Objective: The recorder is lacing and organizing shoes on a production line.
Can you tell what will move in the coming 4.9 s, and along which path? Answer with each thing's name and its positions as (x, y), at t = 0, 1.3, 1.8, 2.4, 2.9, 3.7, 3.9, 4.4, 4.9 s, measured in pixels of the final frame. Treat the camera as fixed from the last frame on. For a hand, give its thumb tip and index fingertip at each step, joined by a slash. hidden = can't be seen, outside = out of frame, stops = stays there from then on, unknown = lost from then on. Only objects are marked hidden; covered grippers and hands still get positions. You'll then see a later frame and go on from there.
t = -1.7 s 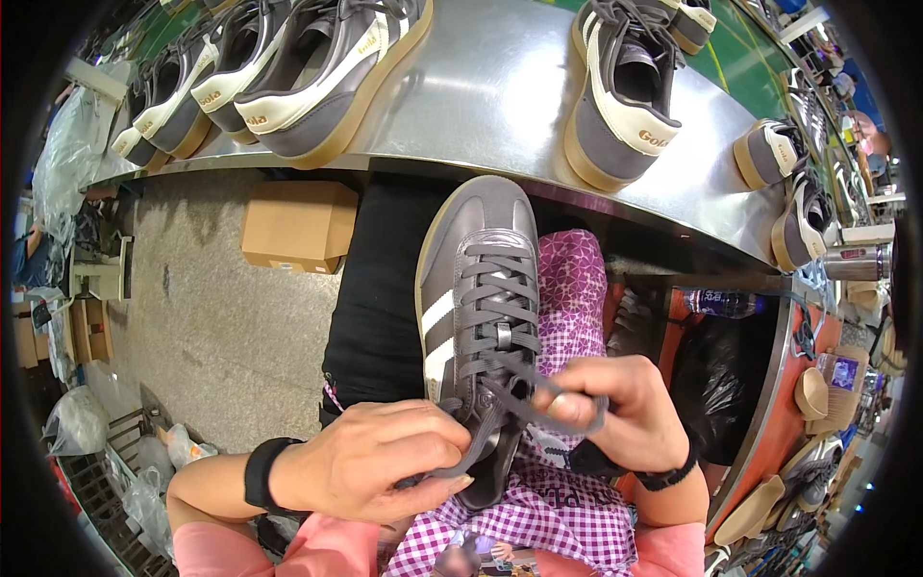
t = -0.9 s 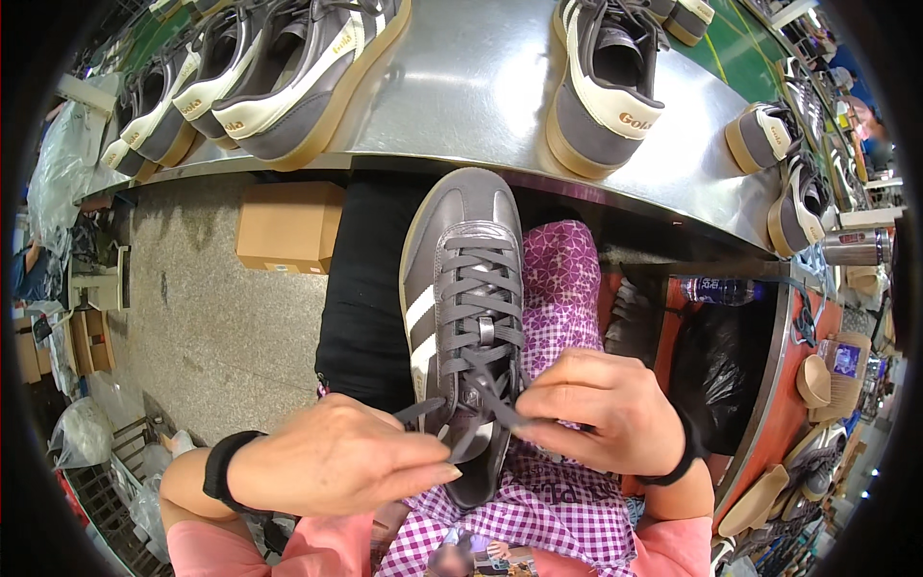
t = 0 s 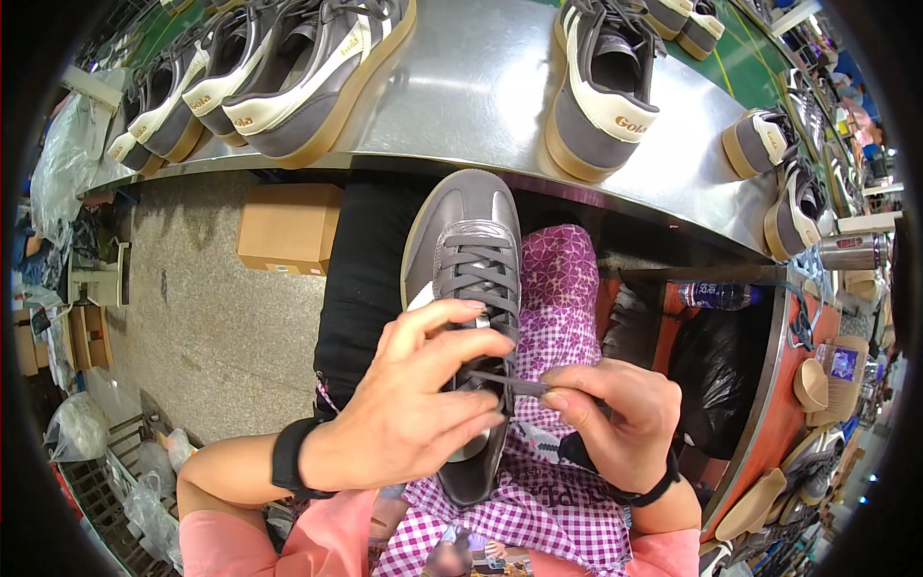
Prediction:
gray sneaker with white stripes: (464, 317) (473, 337) (480, 318) (466, 318) (452, 325) (448, 209) (439, 118) (456, 37) (446, 44)
gray sneaker with white stripes: (603, 84) (603, 84) (603, 84) (603, 84) (603, 84) (603, 84) (603, 84) (600, 77) (494, 272)
left hand: (483, 428)/(481, 401) (446, 414)/(448, 367) outside/(531, 569) (451, 385)/(447, 361) (354, 321)/(340, 310) (462, 440)/(436, 261) (460, 268)/(419, 180) (454, 133)/(424, 40) (448, 363)/(452, 252)
right hand: (548, 398)/(555, 379) (827, 465)/(798, 486) (518, 452)/(483, 428) (524, 393)/(536, 386) (503, 407)/(542, 334) (502, 277)/(540, 168) (522, 144)/(558, 69) (615, 90)/(627, 77) (502, 370)/(546, 276)

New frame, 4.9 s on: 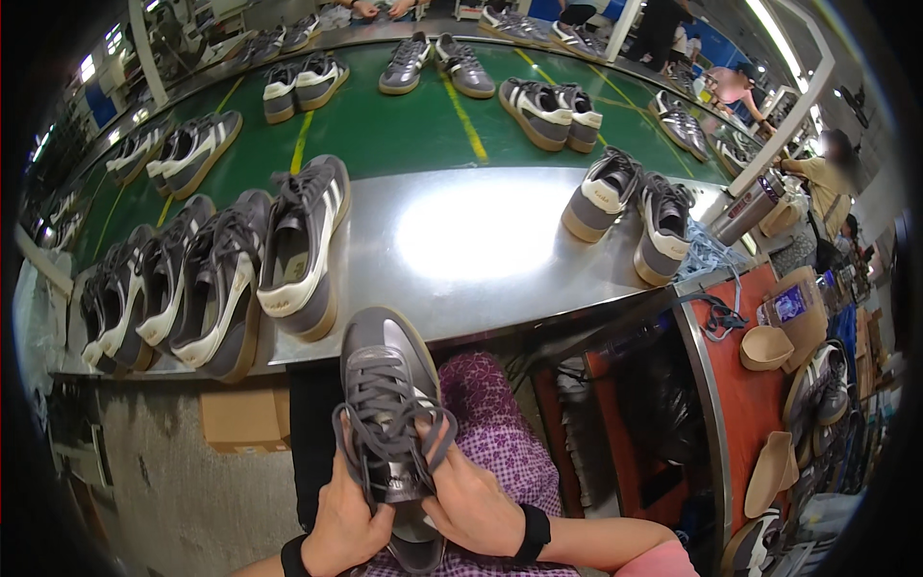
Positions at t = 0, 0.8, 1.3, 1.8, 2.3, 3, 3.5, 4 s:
gray sneaker with white stripes: (392, 426) (397, 468) stops
left hand: (386, 499)/(355, 422) (408, 538)/(361, 463) (363, 443)/(358, 433) (370, 472)/(361, 453) (378, 494)/(348, 467) (407, 555)/(386, 527) (346, 515)/(333, 531) (390, 570)/(367, 554)
right hand: (428, 492)/(425, 418) (439, 544)/(418, 480) (411, 420)/(408, 410) (408, 464)/(399, 447) (410, 479)/(430, 461) (410, 515)/(422, 500) (488, 472)/(473, 480) (439, 531)/(430, 514)

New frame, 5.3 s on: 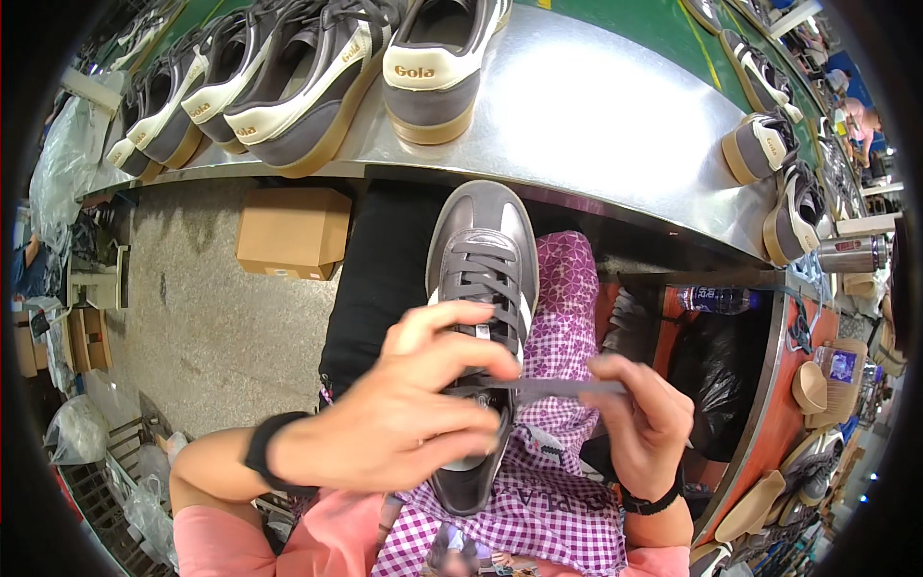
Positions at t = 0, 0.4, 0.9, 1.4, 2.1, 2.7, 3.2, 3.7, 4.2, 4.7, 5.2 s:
gray sneaker with white stripes: (443, 52) (443, 52) (443, 52) (443, 52) (443, 52) (443, 52) (443, 52) (443, 52) (443, 52) (443, 52) (474, 74)
gray sneaker with white stripes: (479, 339) (487, 345) (467, 355) (475, 332) (497, 328) (503, 346) (688, 221) (670, 139) (688, 91) (630, 65) (572, 63)
left hand: (471, 449)/(480, 423) (427, 409)/(410, 369) (416, 385)/(402, 357) (581, 530)/(563, 518) (544, 406)/(539, 390) (337, 303)/(340, 283) (323, 345)/(322, 333) (321, 336)/(319, 325) (316, 346)/(314, 335) (311, 349)/(309, 338) (305, 346)/(302, 335)
right hand: (590, 395)/(595, 363) (513, 498)/(525, 476) (630, 509)/(627, 475) (636, 458)/(702, 336) (589, 384)/(589, 377) (523, 434)/(569, 352) (707, 284)/(747, 218) (699, 164)/(711, 125) (702, 138)/(724, 92) (582, 124)/(559, 27) (489, 203)/(519, 132)

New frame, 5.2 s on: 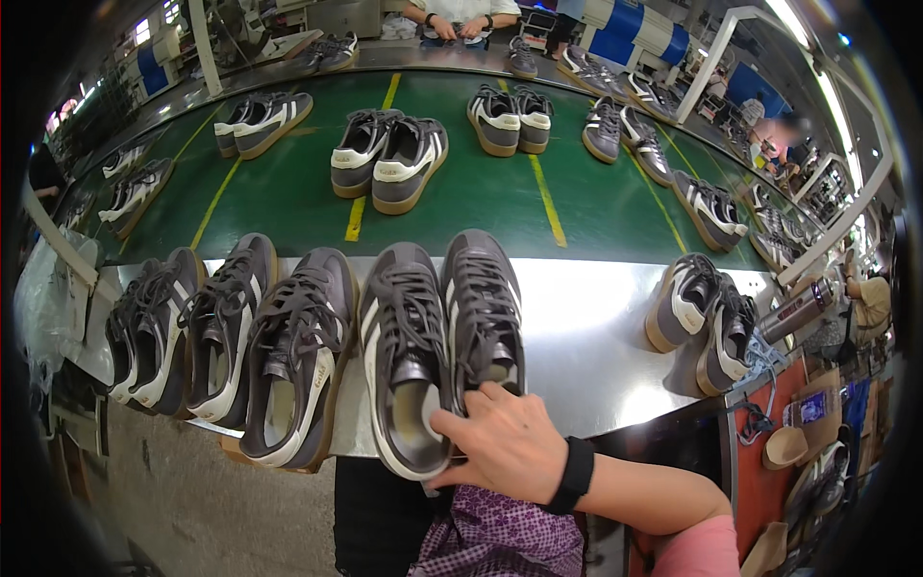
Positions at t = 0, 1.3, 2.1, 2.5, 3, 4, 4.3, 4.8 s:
gray sneaker with white stripes: (405, 358) (619, 207) stops
gray sneaker with white stripes: (483, 332) (658, 225) stops
gray sneaker with white stripes: (361, 151) (361, 151) (374, 155) (392, 340) (443, 369) (438, 555) (431, 557) (428, 559)
gray sneaker with white stripes: (408, 163) (408, 163) (428, 160) (497, 316) (523, 341) (519, 350) stops
left hand: (304, 536)/(298, 526) (408, 447)/(406, 410) (429, 417)/(405, 369) (408, 406)/(388, 364) (446, 327)/(407, 275) outside/(416, 557) outside/(407, 550) outside
right hand: (435, 480)/(447, 425) (454, 235)/(455, 207) (389, 180)/(415, 163) (481, 399)/(497, 355) (488, 388)/(506, 353) outside/(477, 543) outside/(471, 537) outside

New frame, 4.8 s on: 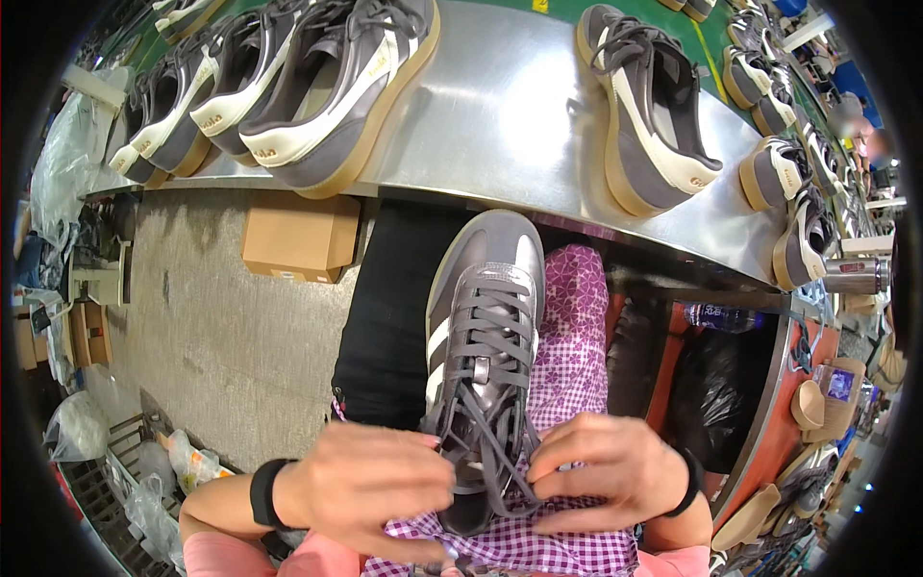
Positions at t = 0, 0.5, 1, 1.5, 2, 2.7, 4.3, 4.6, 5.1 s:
left hand: (450, 508)/(439, 466) (450, 382)/(437, 375) (445, 420)/(438, 398) (416, 376)/(443, 351) (458, 415)/(443, 395) (444, 430)/(464, 396) (445, 540)/(426, 524) (362, 573)/(348, 568) (485, 475)/(484, 445)
right hand: (549, 507)/(544, 482) (532, 369)/(545, 364) (518, 481)/(531, 443) (535, 380)/(541, 369) (529, 388)/(545, 364) (584, 485)/(587, 465) (540, 502)/(537, 454) (551, 484)/(543, 473) (560, 440)/(574, 415)

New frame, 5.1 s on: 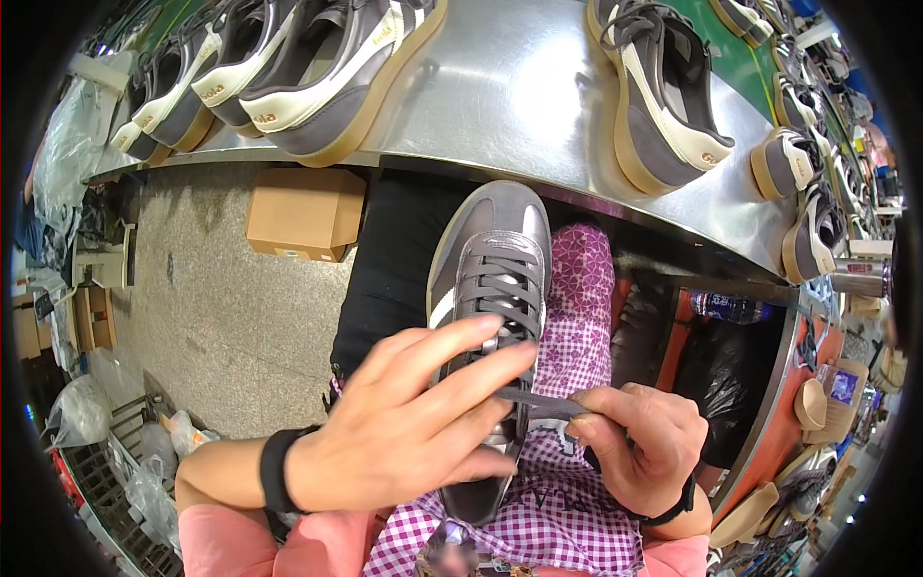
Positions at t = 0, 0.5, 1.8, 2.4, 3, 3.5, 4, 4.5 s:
gray sneaker with white stripes: (486, 339) (492, 345) (486, 330) (489, 352) (487, 334) (494, 35) stops
gray sneaker with white stripes: (660, 89) (660, 89) (660, 89) (660, 89) (660, 89) (660, 89) (578, 174) (512, 320)
left hand: (486, 456)/(486, 424) (443, 485)/(446, 408) (524, 546)/(554, 510) (493, 426)/(492, 402) (469, 438)/(453, 297) (467, 23)/outside (554, 266)/(508, 143) (458, 395)/(454, 300)
right hand: (565, 422)/(581, 396) (492, 487)/(502, 443) (672, 516)/(720, 381) (545, 413)/(562, 403) (505, 428)/(562, 337) (673, 92)/(691, 75) (593, 245)/(637, 168) (523, 408)/(561, 334)

